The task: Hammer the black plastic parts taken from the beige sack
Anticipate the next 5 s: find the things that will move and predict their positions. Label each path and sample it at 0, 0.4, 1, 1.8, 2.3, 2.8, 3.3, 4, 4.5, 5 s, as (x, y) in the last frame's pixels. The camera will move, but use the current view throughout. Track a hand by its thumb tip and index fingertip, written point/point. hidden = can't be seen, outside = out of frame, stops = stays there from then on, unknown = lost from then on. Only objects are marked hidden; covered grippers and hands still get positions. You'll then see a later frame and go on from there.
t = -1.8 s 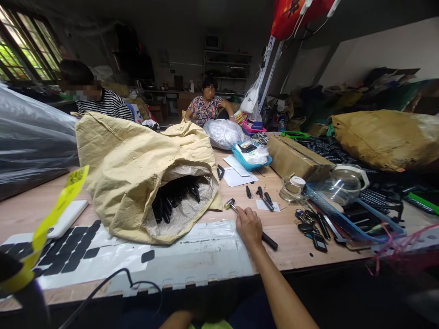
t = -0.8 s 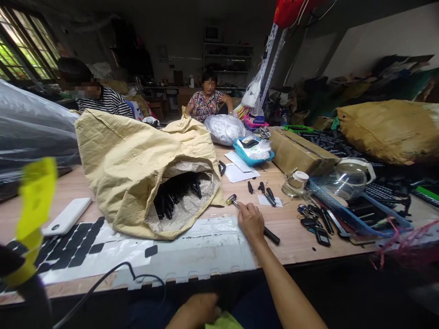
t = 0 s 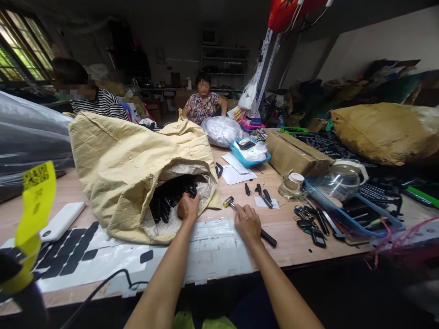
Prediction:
black plastic part: (193, 192) (207, 217) (208, 226) stops
left hand: (197, 195)/(193, 198) (204, 220)/(205, 218) (209, 229)/(209, 226) stops

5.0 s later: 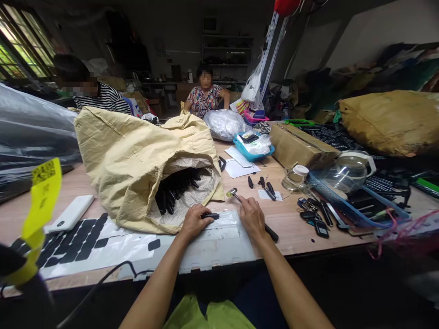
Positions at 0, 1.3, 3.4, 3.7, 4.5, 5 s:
left hand: (210, 219)/(212, 215) (212, 219)/(212, 216) (228, 301)/(234, 295) (246, 285)/(254, 285) (198, 186)/(198, 185) (206, 211)/(212, 204)

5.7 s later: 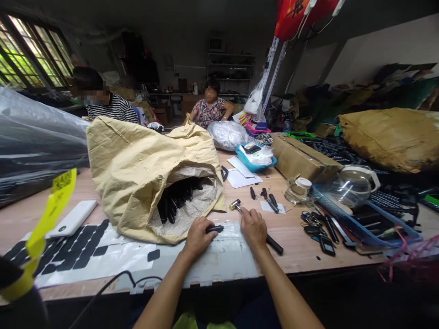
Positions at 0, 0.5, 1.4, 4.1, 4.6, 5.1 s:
small hammer with black handle: (257, 228) (253, 232) (243, 244) (253, 224) stops
right hand: (245, 216)/(240, 209) (244, 220)/(237, 209) (234, 236)/(225, 225) (241, 214)/(236, 207) stops

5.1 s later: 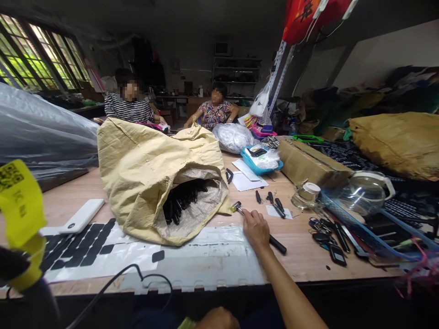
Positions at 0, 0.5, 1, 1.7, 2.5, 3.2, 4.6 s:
small hammer with black handle: (259, 228) (260, 229) (258, 228) (258, 228) (259, 229) (256, 239) (261, 230)
left hand: outside/(242, 319) (208, 209)/(209, 204) (197, 195)/(196, 197) (217, 237)/(219, 234) (221, 238)/(222, 235) (220, 236)/(221, 233) (219, 235)/(219, 233)

